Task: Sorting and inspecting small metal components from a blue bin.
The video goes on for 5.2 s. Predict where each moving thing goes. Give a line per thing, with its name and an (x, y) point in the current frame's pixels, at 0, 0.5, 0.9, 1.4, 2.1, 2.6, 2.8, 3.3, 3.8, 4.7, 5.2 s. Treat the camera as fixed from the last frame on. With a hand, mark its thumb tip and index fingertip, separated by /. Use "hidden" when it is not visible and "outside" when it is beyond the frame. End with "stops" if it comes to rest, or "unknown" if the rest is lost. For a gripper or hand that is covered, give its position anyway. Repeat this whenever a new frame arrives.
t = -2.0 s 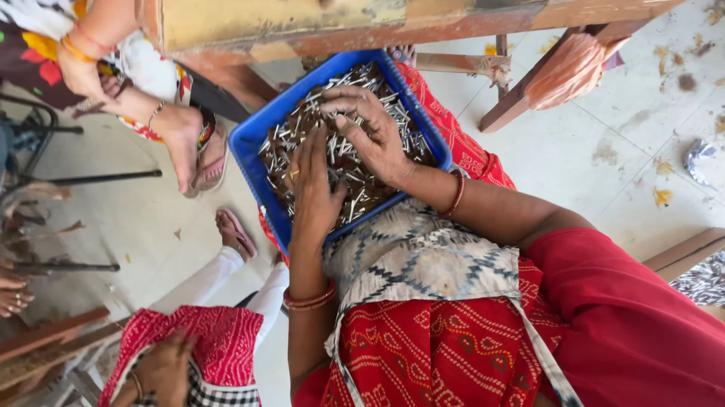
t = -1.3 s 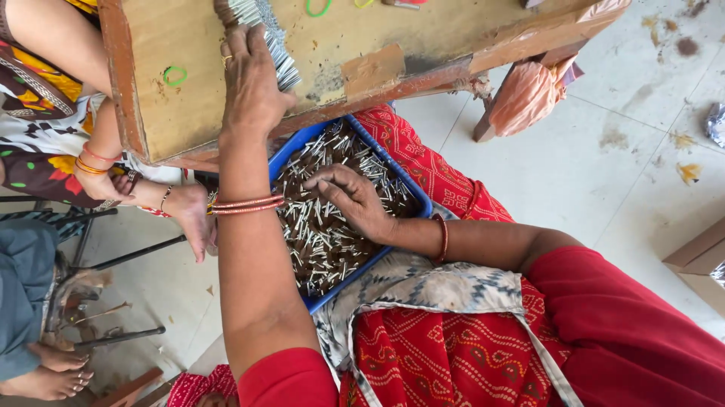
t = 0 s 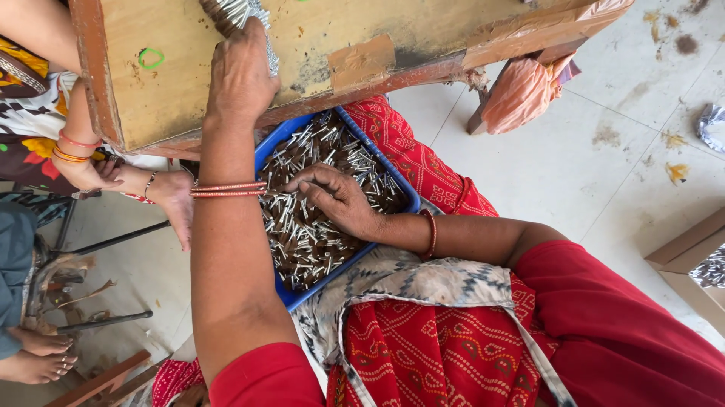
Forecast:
bundle of small silver metal tubes: (267, 59) (216, 98) (278, 224) (289, 230) (293, 228) (295, 223) (294, 223) (293, 222) (279, 194) (284, 211) (302, 199)
left hand: (270, 77)/(256, 40) (253, 98)/(225, 79) (290, 208)/(279, 185) (310, 215)/(291, 178) (317, 215)/(283, 175) (320, 214)/(279, 173) (321, 213)/(284, 172) (319, 212)/(274, 170) (291, 185)/(273, 172) (263, 197)/(269, 165) (286, 180)/(289, 153)
right hand: (304, 187)/(293, 189) (306, 195)/(297, 188) (288, 259)/(252, 216) (305, 254)/(260, 231) (307, 252)/(259, 232) (310, 249)/(266, 227) (309, 251)/(265, 231) (312, 245)/(268, 225) (302, 233)/(273, 196) (265, 220)/(255, 211) (270, 195)/(257, 184)

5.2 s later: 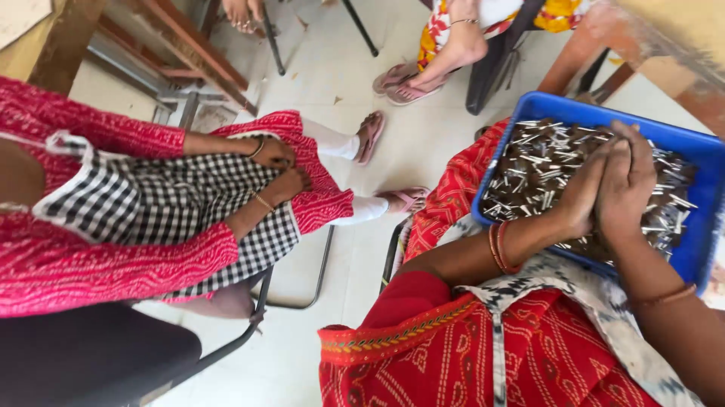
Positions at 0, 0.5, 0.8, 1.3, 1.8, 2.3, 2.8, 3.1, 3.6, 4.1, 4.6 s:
bundle of small silver metal tubes: (607, 175) (569, 170) (571, 163) (563, 166) (565, 161) (576, 164) (555, 156) (555, 164) (574, 158) (559, 163) (564, 168)
left hand: (605, 151)/(626, 140) (557, 143)/(586, 125) (557, 144)/(586, 124) (547, 153)/(572, 148) (545, 137)/(579, 115) (560, 152)/(584, 137) (538, 134)/(558, 112) (539, 146)/(559, 122) (558, 147)/(575, 131) (550, 140)/(564, 115) (552, 146)/(577, 138)
right hand: (623, 144)/(620, 127) (577, 164)/(578, 142) (576, 158)/(578, 131) (567, 150)/(567, 126) (564, 155)/(574, 130) (580, 145)/(583, 120) (555, 156)/(561, 128) (555, 160)/(562, 133) (571, 137)/(572, 115) (561, 158)/(568, 129) (574, 137)/(580, 109)

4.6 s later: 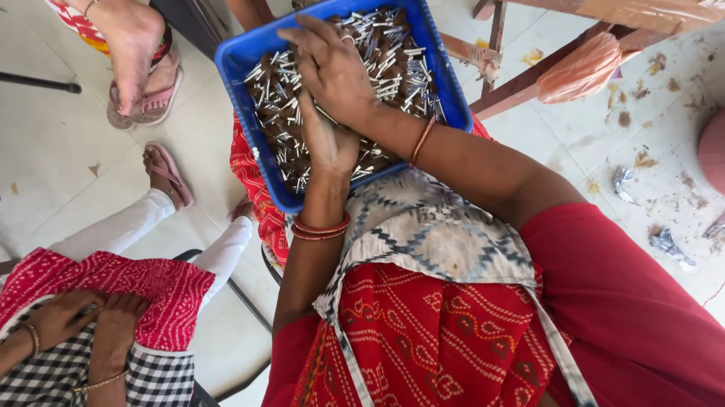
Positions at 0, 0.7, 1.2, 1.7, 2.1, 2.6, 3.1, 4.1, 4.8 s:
bundle of small silver metal tubes: (325, 104) (327, 101) (323, 101) (330, 100) (320, 101) (333, 88) (319, 100) (318, 106) (315, 107)
left hand: (300, 87)/(318, 60) (298, 95)/(320, 65) (296, 85)/(293, 48) (301, 90)/(317, 54) (296, 81)/(310, 46) (315, 77)/(334, 56) (290, 84)/(294, 46) (285, 91)/(294, 52) (301, 83)/(321, 55)
right hand: (304, 72)/(285, 38) (307, 77)/(289, 44) (308, 97)/(296, 58) (314, 82)/(296, 60) (301, 103)/(292, 73) (316, 73)/(295, 39) (308, 99)/(296, 64) (305, 108)/(295, 72) (304, 111)/(288, 72)

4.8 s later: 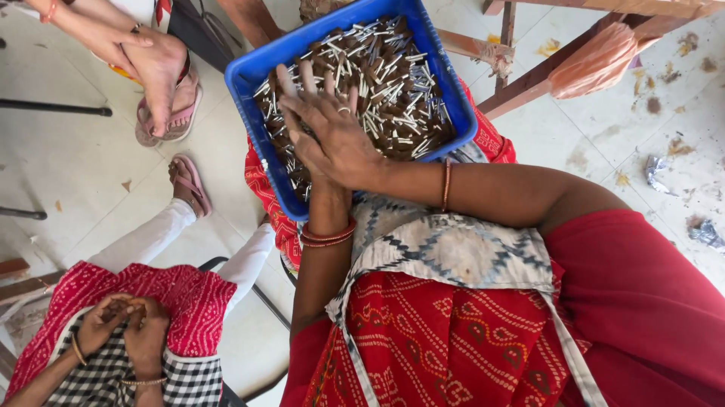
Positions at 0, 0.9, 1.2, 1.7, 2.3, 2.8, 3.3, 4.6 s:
bundle of small silver metal tubes: (314, 120) (330, 104) (329, 113) (315, 120) (323, 113) (326, 109) (325, 110) (330, 121)
left hand: (298, 98)/(315, 67) (300, 103)/(325, 74) (304, 103)/(327, 77) (298, 102)/(305, 67) (294, 100)/(296, 60) (302, 100)/(320, 70) (295, 99)/(300, 60) (303, 102)/(320, 75)
right hand: (302, 126)/(283, 89) (307, 88)/(289, 55) (308, 82)/(289, 51) (299, 125)/(283, 87) (308, 108)/(291, 71) (300, 90)/(285, 54) (302, 107)/(282, 77) (302, 87)/(279, 54)

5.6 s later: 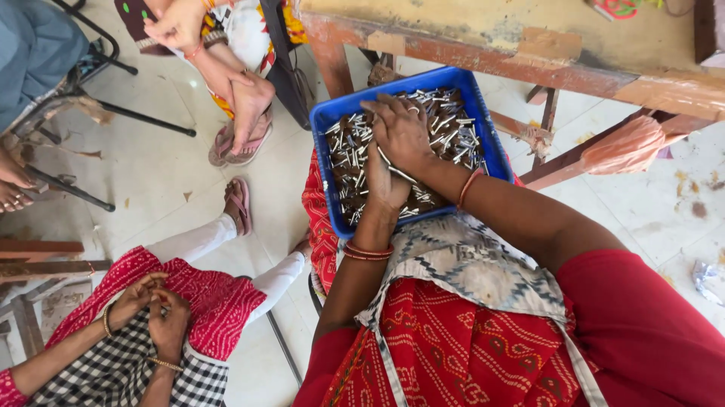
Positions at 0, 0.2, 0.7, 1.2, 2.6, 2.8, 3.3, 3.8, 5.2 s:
bundle of small silver metal tubes: (394, 162) (384, 156) (392, 149) (383, 148) (402, 134) (396, 131) (384, 142) stops
left hand: (374, 135)/(393, 119) (363, 133)/(369, 106) (374, 130)/(395, 113) (356, 132)/(373, 102) (364, 122)/(393, 114) (415, 138)/(401, 119) (396, 144)/(402, 127) (391, 144)/(397, 127) (399, 137)/(396, 127)
right hand: (376, 126)/(364, 104) (368, 140)/(356, 117) (375, 110)/(369, 83) (366, 145)/(364, 114) (416, 81)/(387, 99) (436, 88)/(393, 92) (449, 104)/(417, 103) (416, 137)/(407, 118) (411, 134)/(413, 123)

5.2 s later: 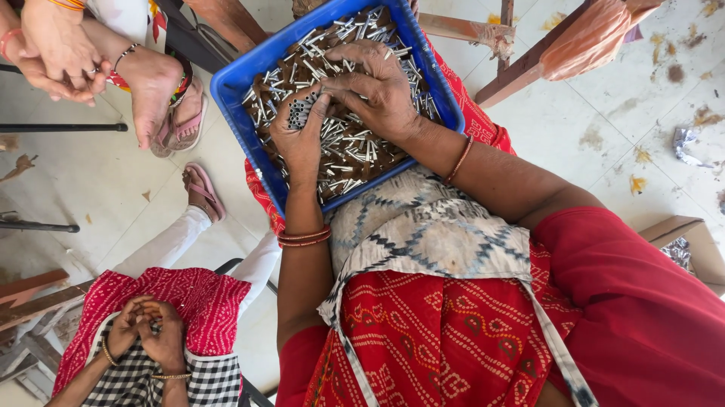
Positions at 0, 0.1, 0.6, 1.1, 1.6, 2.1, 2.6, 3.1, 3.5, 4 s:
right hand: (331, 95)/(327, 81) (333, 95)/(330, 81) (332, 100)/(338, 90) (324, 109)/(316, 87) (347, 65)/(347, 77) (332, 96)/(319, 86) (332, 101)/(327, 86) (325, 112)/(321, 88) (332, 98)/(325, 82) (333, 106)/(334, 90)

